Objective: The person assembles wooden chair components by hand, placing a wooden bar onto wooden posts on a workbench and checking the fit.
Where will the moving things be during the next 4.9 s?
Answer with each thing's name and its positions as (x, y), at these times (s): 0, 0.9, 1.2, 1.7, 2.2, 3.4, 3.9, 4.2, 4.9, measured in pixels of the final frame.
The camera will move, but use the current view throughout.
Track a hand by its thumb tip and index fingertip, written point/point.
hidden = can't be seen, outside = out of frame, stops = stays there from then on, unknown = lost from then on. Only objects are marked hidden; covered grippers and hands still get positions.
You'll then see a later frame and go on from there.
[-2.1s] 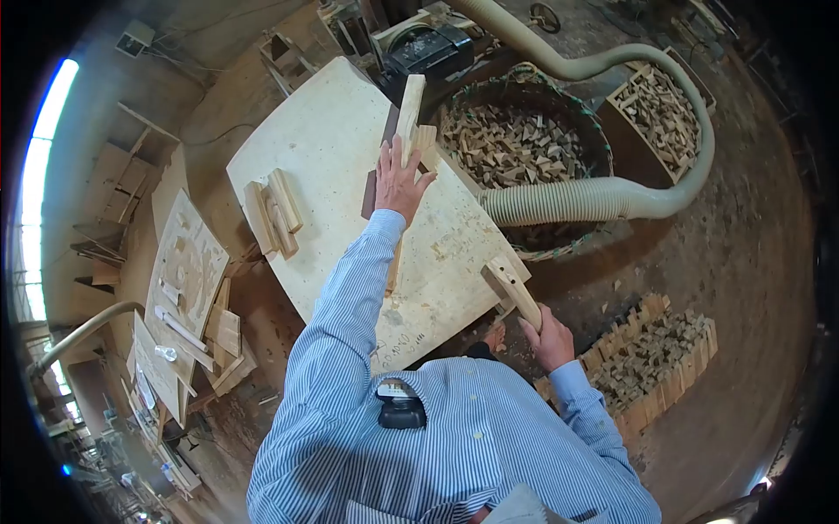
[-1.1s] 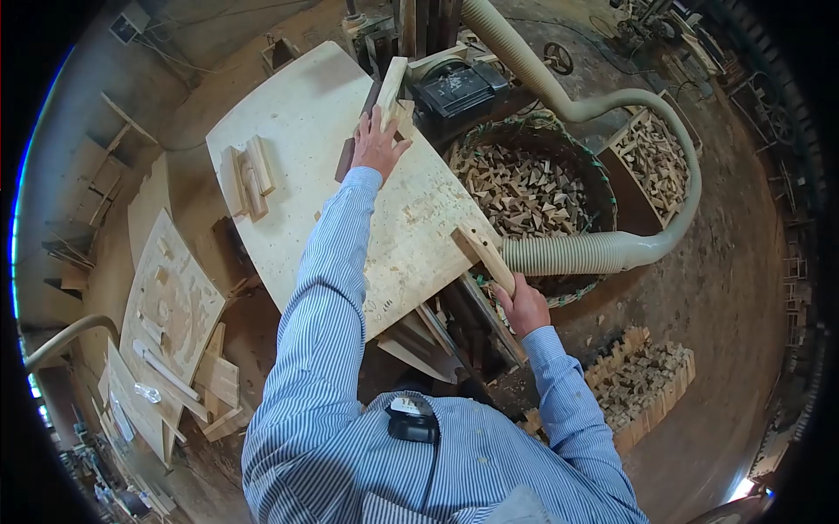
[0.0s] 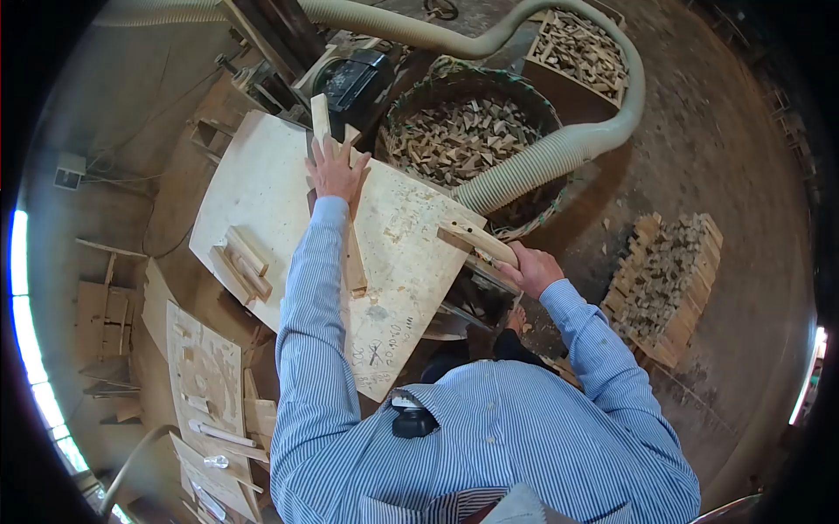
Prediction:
sliding plywood saw table with fence and handle: (334, 242) (358, 269) (360, 265) (360, 265) (360, 265) (358, 255) (355, 248) (355, 250) (359, 257)
short pale wooden bar: (246, 250) (246, 250) (278, 255) (295, 207) (341, 160) (332, 154) (328, 152) (328, 154) (338, 164)
left hand: (368, 156)/(348, 140) (289, 286)/(264, 287) (309, 264)/(280, 264) (312, 224)/(298, 226) (349, 175)/(334, 169) (340, 173)/(328, 165) (340, 170)/(328, 163) (339, 172)/(326, 167) (340, 187)/(331, 182)
right hand: (499, 263)/(511, 251) (537, 287)/(543, 272) unknown

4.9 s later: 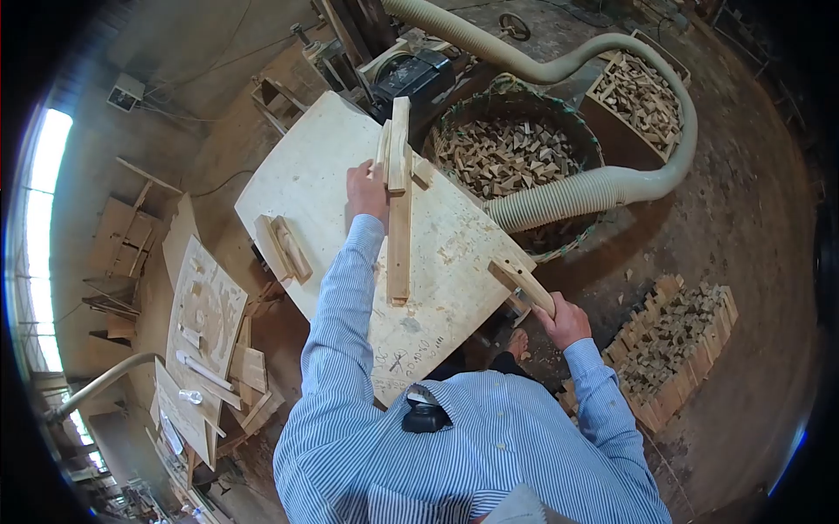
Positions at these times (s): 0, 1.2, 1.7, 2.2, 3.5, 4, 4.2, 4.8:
left hand: (378, 169)/(372, 163) (384, 157)/(380, 158) (382, 146)/(375, 147) (383, 143)/(376, 144) (379, 161)/(370, 156) (388, 151)/(387, 153) (386, 147)/(385, 150) (376, 140)/(378, 141)

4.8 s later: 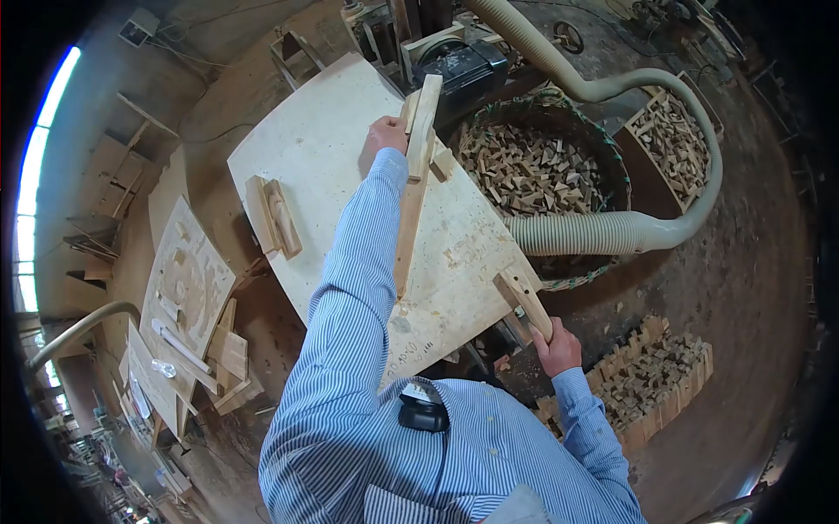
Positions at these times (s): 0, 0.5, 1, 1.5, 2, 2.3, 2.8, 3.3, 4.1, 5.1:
short pale wooden bar: (408, 115) (404, 116) (407, 118) (405, 128) (436, 185) (456, 152) (444, 160) (440, 158) (439, 156) (434, 149)
left hand: (400, 121)/(402, 123) (399, 117)/(400, 118) (402, 120)/(401, 119) (402, 136)/(392, 125) (435, 179)/(436, 178) (433, 175)/(416, 162) (448, 193)/(429, 162) (448, 193)/(430, 166) (446, 185)/(431, 158) (441, 177)/(424, 149)
right hand: (533, 330)/(547, 322) (532, 327)/(546, 322) (532, 329)/(545, 324) (535, 327)/(552, 314) (451, 209)/(448, 184) (463, 149)/(473, 134) (447, 148)/(450, 140) (442, 150)/(444, 140) (531, 344)/(543, 322) (524, 325)/(534, 311)

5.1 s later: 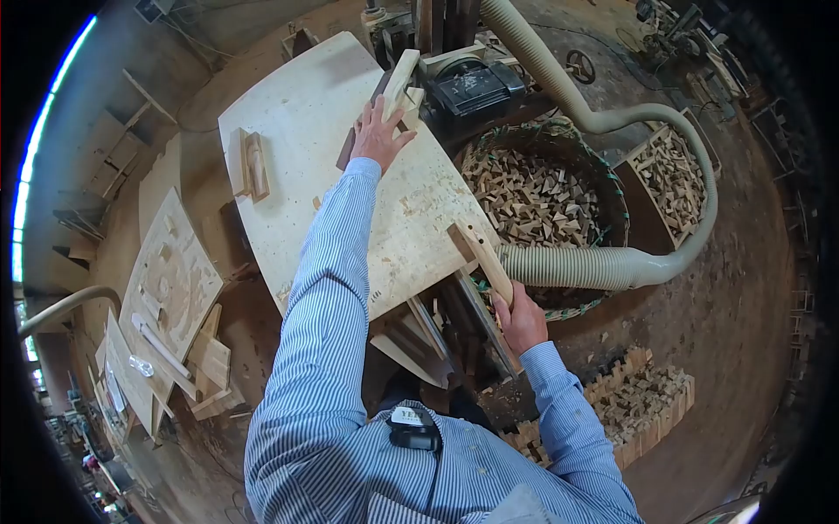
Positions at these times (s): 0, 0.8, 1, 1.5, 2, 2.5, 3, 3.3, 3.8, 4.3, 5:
sliding plywood saw table with fence and handle: (351, 181) (346, 189) (346, 190) (345, 197) stops
brown-streaked wooden bar: (257, 166) (257, 166) (257, 166) (257, 166) (257, 166) (257, 166) (257, 166) (257, 166) (257, 166) (306, 153) (332, 156)
left hand: (414, 134)/(400, 109) (419, 135)/(406, 114) (426, 128)/(413, 108) (422, 129)/(409, 114) (439, 104)/(423, 86) (378, 187)/(349, 165) (373, 187)/(349, 171) (371, 195)/(355, 179) (286, 182)/(270, 171) (299, 185)/(283, 173) (321, 184)/(308, 182)
right hand: (497, 296)/(509, 285) (504, 298)/(517, 287) (507, 300)/(521, 288) (525, 296)/(539, 282) (558, 284)/(573, 275) (565, 281)/(576, 284) (562, 285)/(574, 287) (541, 289)/(553, 289) (524, 303)/(533, 292) stops

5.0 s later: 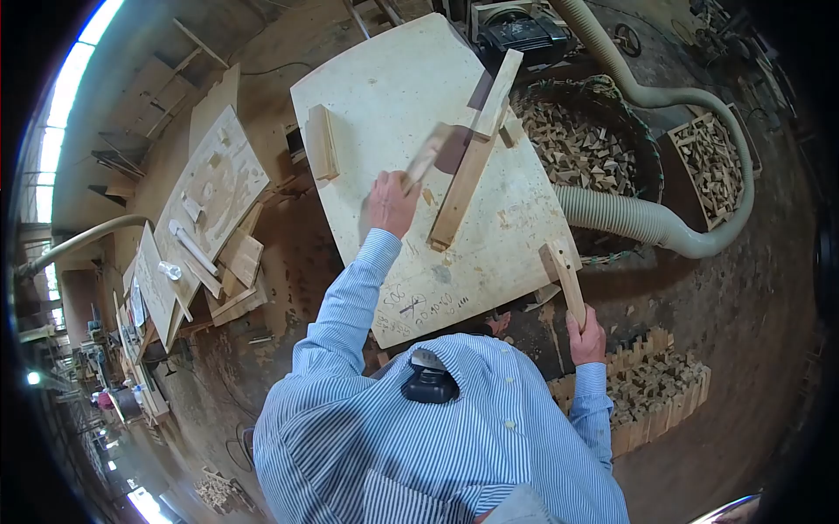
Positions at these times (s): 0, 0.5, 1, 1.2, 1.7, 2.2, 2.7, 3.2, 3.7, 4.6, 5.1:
sliding plywood saw table with fence and handle: (433, 179) (433, 179) (433, 179) (433, 179) (439, 171) (432, 150) (419, 128) (422, 139) (434, 169) (442, 184) (434, 165)
brown-streaked wooden bar: (426, 156) (421, 122) (475, 97) (478, 95) (481, 90) (468, 70) (452, 50) (459, 60) (475, 80) (489, 96) (478, 76)
left hand: (414, 183)/(399, 176) (417, 153)/(401, 144) (471, 120)/(459, 108) (471, 111)/(460, 102) (474, 102)/(466, 94) (461, 82)/(454, 75) (449, 61)/(443, 55) (456, 70)/(447, 65) (470, 104)/(466, 87) (480, 111)/(471, 106) (474, 87)/(465, 80)
right hand: (572, 315)/(581, 304) (572, 315)/(582, 304) (571, 316)/(582, 305) (571, 316)/(582, 305) (570, 314)/(581, 303) (561, 289)/(573, 276) (552, 256)/(564, 244) (557, 266)/(568, 258) (569, 309)/(581, 302) (572, 334)/(584, 322) (566, 306)/(578, 295)

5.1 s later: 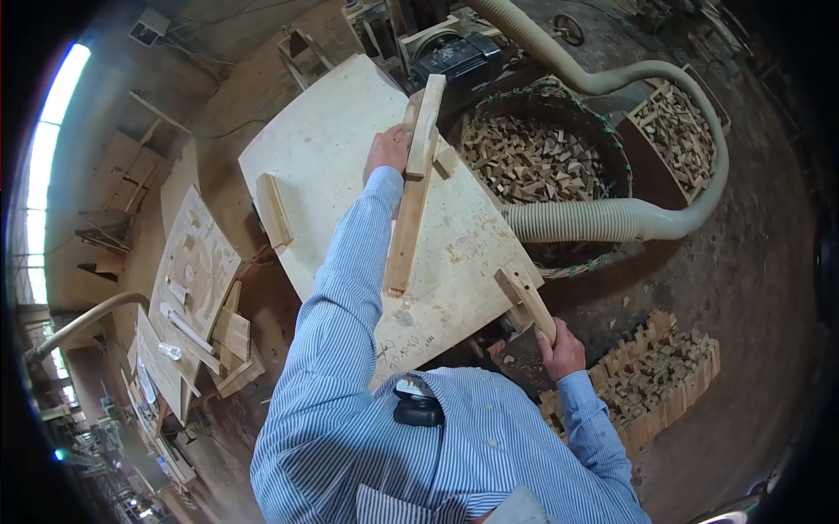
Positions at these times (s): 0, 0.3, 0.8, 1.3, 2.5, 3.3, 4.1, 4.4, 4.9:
sliding plywood saw table with fence and handle: (388, 217) (375, 198) (366, 182) (380, 201) (399, 237) stops
brown-streaked wooden bar: (409, 121) (396, 103) (386, 94) (399, 110) (353, 141) (378, 209) (384, 207) (379, 214) (374, 226)
left hand: (409, 133)/(400, 126) (395, 113)/(388, 109) (387, 98)/(381, 95) (401, 119)/(394, 113) (362, 164)/(351, 159) (379, 232)/(367, 221) (417, 223)/(413, 218) (400, 247)/(395, 244) (370, 250)/(355, 241)
right hand: (541, 334)/(553, 319) (528, 309)/(540, 294) (517, 283)/(530, 271) (533, 312)/(544, 300) (555, 355)/(567, 341) stops

